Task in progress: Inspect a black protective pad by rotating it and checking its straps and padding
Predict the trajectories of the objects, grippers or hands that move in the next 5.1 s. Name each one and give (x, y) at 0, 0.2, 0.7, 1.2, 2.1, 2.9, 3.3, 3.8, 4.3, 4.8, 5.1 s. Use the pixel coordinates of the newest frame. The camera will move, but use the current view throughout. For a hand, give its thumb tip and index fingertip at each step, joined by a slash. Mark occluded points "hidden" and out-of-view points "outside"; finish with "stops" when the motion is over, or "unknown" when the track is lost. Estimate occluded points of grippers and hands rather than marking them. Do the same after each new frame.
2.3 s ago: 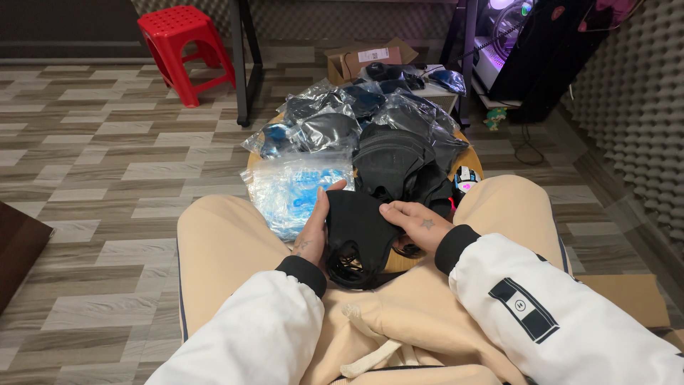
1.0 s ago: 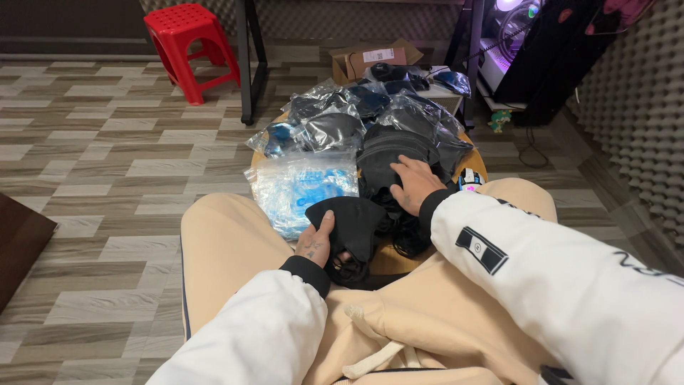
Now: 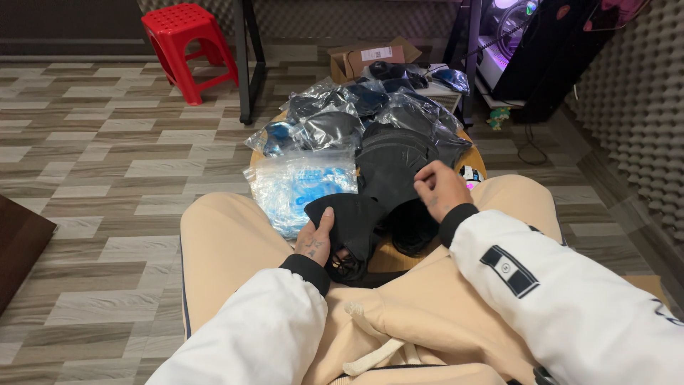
stack of black masks: (348, 221) (346, 221) (335, 217) (353, 227) (362, 229) (369, 232) (362, 219) (391, 206) (389, 210) stops
black face mask: (400, 180) (408, 183) (375, 227) (370, 233) hidden hidden hidden hidden hidden hidden hidden
left hand: (321, 214)/(308, 223) (322, 207)/(311, 216) (334, 207)/(322, 213) (349, 211)/(344, 211) (331, 184)/(351, 181) (333, 189)/(351, 186) (348, 204)/(342, 207) (313, 195)/(289, 194) (287, 191)/(277, 197) (288, 195)/(283, 186) (312, 206)/(305, 192)
right hand: (417, 185)/(417, 181) (437, 177)/(434, 166) (401, 210)/(397, 200) (394, 208)/(398, 211) (385, 215)/(384, 223) (389, 204)/(389, 218) (369, 204)/(374, 215) (396, 197)/(416, 195) (395, 204)/(406, 202) stops

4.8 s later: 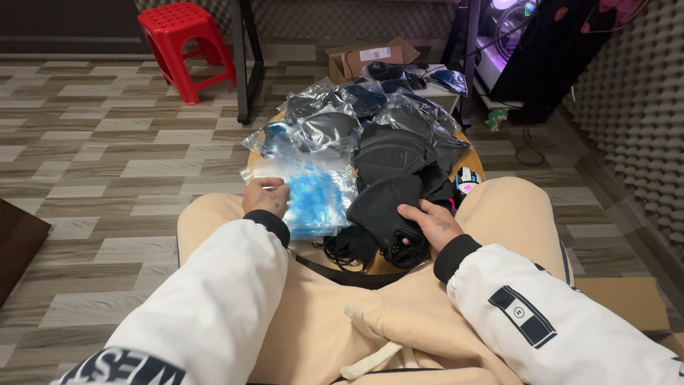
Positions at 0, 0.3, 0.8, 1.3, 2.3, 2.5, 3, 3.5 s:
stack of black masks: (387, 213) (387, 212) (386, 214) (404, 180) (392, 183) (385, 179) (374, 204) (369, 192)
clear plastic zip bag: (305, 199) (307, 199) (317, 216) (341, 223) (360, 214) (356, 210) (362, 206) (356, 193)
left hand: (285, 195)/(281, 187) (310, 207)/(302, 192) (319, 207)/(327, 205) (352, 204)/(347, 208) (375, 194)/(365, 196) (371, 183)/(365, 184) (385, 188)/(376, 179) (353, 185)/(344, 178)
right hand: (393, 205)/(406, 203) (394, 205)/(405, 202) (389, 208)/(409, 202) (413, 175)/(418, 169) (392, 184)/(384, 159) (396, 179)/(406, 154) (381, 199)/(377, 193) (387, 192)/(390, 187)

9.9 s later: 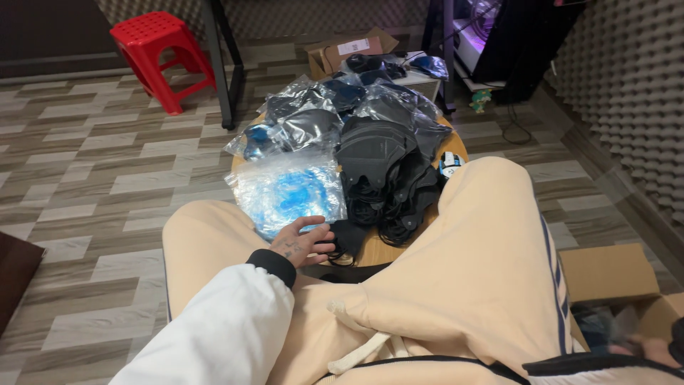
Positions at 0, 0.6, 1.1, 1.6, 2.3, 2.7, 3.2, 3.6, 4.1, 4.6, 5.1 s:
black face mask: hidden hidden hidden (377, 170) (377, 170) (384, 166) (395, 185) (353, 223) (342, 225) stops
left hand: (327, 226)/(325, 220) (326, 225)/(324, 222) (332, 223)/(331, 220) (336, 223)/(337, 219) (339, 226)/(339, 222) (340, 225)/(340, 223) (341, 199)/(340, 208) (360, 212)/(355, 220) (339, 216)/(328, 223) (331, 215)/(324, 220) (331, 212)/(324, 219)
right hand: (618, 348)/(612, 333) (608, 298)/(604, 291) (467, 144)/(459, 139) (383, 193)/(384, 176) (380, 170)/(386, 170) (407, 154)/(408, 140) (419, 177)/(421, 169) (379, 212)/(376, 206) (398, 201)/(392, 197) (403, 182)/(403, 170) (421, 169)/(425, 152)

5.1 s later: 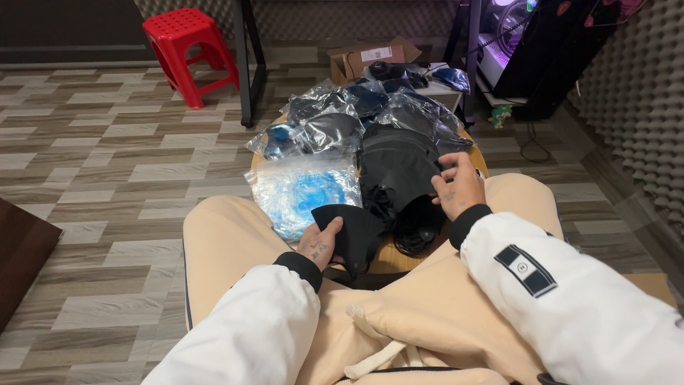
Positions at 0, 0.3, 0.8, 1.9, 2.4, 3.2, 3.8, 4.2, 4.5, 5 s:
black face mask: (351, 230) (340, 222) (337, 222) hidden hidden hidden hidden hidden hidden hidden
black face mask: (408, 179) (411, 187) (366, 230) (363, 227) (364, 229) (350, 230) (348, 230) (347, 228) (343, 225) hidden
black face mask: hidden hidden hidden hidden hidden (394, 178) (394, 178) (403, 176) (415, 184) (361, 229)
left hand: (345, 216)/(337, 222) (325, 214)/(316, 219) (349, 213)/(346, 219) (332, 194)/(349, 187) (368, 207)/(355, 214) (338, 214)/(327, 222) (337, 213)/(326, 221) (335, 212)/(326, 221) (327, 213)/(321, 221) (348, 213)/(346, 220)
right hand: (438, 180)/(442, 164) (438, 197)/(437, 188) (387, 219)/(391, 218) (379, 209)/(375, 215) (373, 206)/(369, 209) (399, 203)/(396, 187) (410, 194)/(407, 186) (427, 173)/(432, 159) (443, 182)/(447, 174) (390, 222)/(391, 217)

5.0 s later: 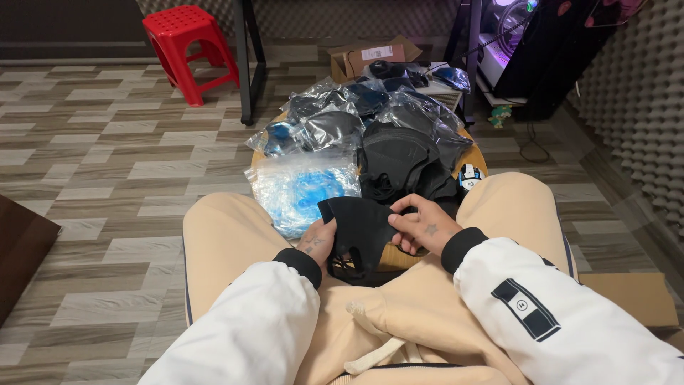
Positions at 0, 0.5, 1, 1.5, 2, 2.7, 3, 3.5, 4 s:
left hand: (348, 212)/(346, 219) (359, 194)/(345, 215) (322, 188)/(339, 181) (340, 185)/(360, 189) (345, 204)/(334, 217) (330, 205)/(321, 218) stops
right hand: (390, 221)/(391, 215) (386, 219)/(387, 225) (387, 212)/(382, 222) (381, 210)/(374, 221) (391, 202)/(388, 202) (392, 184)/(396, 160) (397, 189)/(400, 165) (403, 184)/(406, 171) (434, 166)/(434, 153)

